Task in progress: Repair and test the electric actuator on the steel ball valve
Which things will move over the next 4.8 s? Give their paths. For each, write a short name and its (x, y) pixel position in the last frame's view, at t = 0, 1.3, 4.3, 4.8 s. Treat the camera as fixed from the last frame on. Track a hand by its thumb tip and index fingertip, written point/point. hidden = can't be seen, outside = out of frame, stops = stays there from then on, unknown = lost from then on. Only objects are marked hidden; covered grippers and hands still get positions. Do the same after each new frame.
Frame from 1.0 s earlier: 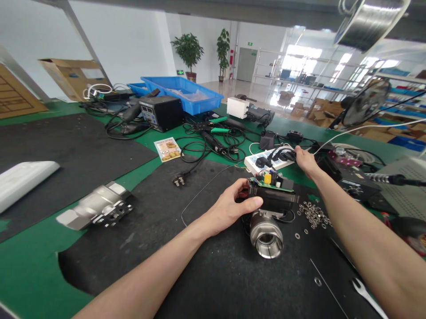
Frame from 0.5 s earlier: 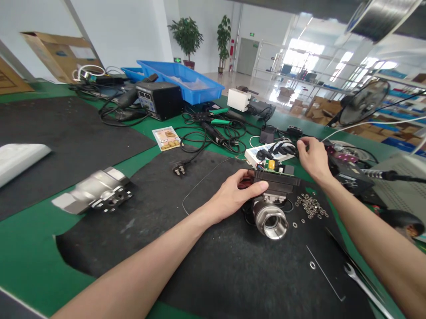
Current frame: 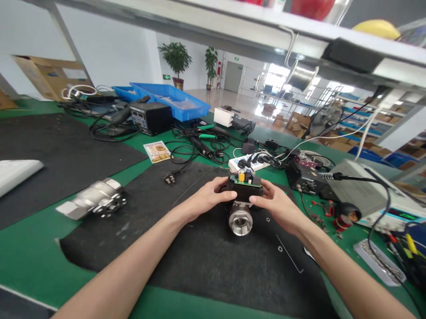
electric actuator with green circuit board on steel ball valve: (244, 191) outside stops
left hand: (238, 193)/(239, 180) outside/(248, 252) outside/(249, 262) outside/(250, 261)
right hand: (250, 199)/(252, 179) (312, 315)/(301, 288) unknown

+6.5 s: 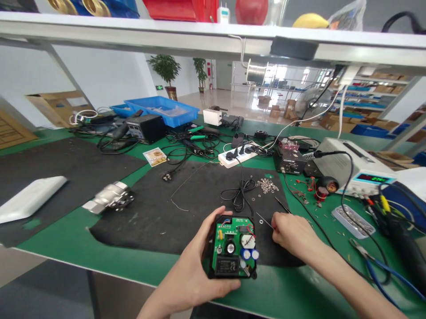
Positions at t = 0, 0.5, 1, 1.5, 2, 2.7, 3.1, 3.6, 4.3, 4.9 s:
electric actuator with green circuit board on steel ball valve: (234, 246) (233, 241) (232, 236) (228, 236) stops
thin silver hex key: (266, 221) (264, 224) (261, 232) hidden hidden hidden hidden (233, 225) (234, 210) (236, 231)
left hand: (237, 283)/(224, 210) (237, 279)/(224, 206) (239, 275)/(227, 203) stops
right hand: (282, 229)/(277, 229) (291, 216)/(286, 217) (255, 239)/(253, 235) (254, 271)/(242, 258) (252, 274)/(236, 256) (257, 262)/(237, 253) (256, 261)/(239, 253) (240, 216)/(244, 223) (234, 203)/(242, 217) (246, 235)/(241, 236)

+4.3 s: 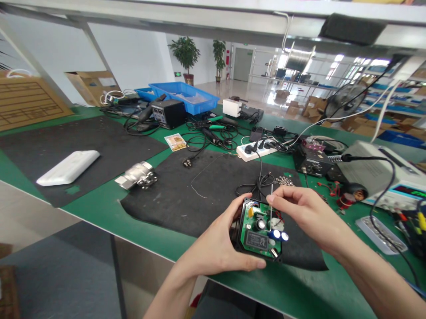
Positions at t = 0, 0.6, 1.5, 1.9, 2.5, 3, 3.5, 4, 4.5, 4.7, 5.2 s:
thin silver hex key: (272, 204) (285, 226) (278, 247) (291, 263) (293, 271) (292, 270) (282, 230) (287, 245) (293, 262) (279, 231) (270, 214)
right hand: (268, 196)/(273, 212) (284, 232)/(281, 232) (287, 253)/(280, 250) (283, 254)/(285, 257) (284, 252)/(287, 260) (294, 261)/(280, 254) (286, 236)/(283, 236) (299, 265)/(279, 258) (294, 252)/(280, 250) (282, 238)/(280, 237) (266, 197)/(270, 205)

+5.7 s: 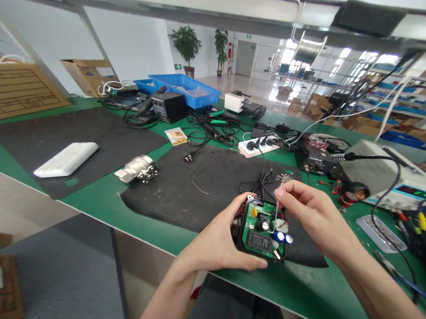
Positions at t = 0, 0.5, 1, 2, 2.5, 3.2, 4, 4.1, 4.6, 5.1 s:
thin silver hex key: (277, 207) (276, 204) (294, 220) (283, 282) (279, 285) (288, 280) (282, 239) (282, 238) (282, 204) (276, 206)
right hand: (276, 191)/(278, 203) (274, 186)/(275, 196) (293, 224)/(288, 224) (295, 278)/(274, 268) (297, 272)/(274, 267) (303, 278)/(280, 264) (294, 252)/(288, 247) (292, 248)/(288, 247) (276, 210)/(279, 207) (273, 196)/(281, 203)

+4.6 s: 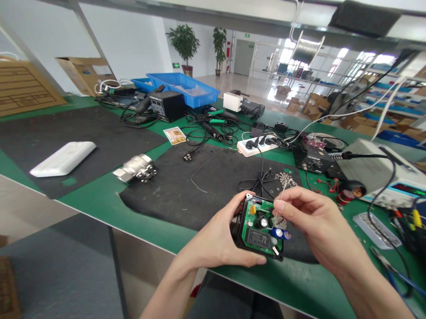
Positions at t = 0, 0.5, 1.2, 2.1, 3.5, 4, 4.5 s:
thin silver hex key: (280, 201) (274, 203) (275, 201) (282, 213) (278, 241) (284, 276) (288, 269)
left hand: (266, 268)/(258, 195) (265, 265)/(259, 194) (268, 264)/(259, 193) (269, 259)/(260, 190) stops
right hand: (275, 207)/(277, 204) (272, 193)/(280, 200) (271, 191)/(276, 201) (288, 209)/(291, 213) (292, 253)/(283, 247) (289, 255)/(274, 248) (291, 256)/(278, 249)

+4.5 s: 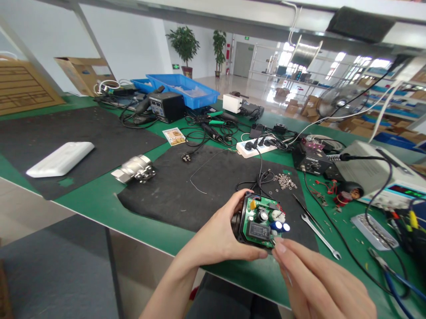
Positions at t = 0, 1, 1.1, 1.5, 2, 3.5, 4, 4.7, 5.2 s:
thin silver hex key: (286, 270) (282, 258) (286, 254) (277, 247) (280, 278) (286, 245) (276, 229) (278, 226) (276, 236)
right hand: (290, 257)/(277, 250) (291, 251)/(278, 242) (288, 247)/(279, 239) (288, 244)/(281, 240) (294, 267)/(276, 250) (291, 238)/(280, 235) (288, 233)/(282, 233) (286, 229)/(283, 229) (292, 242)/(279, 241)

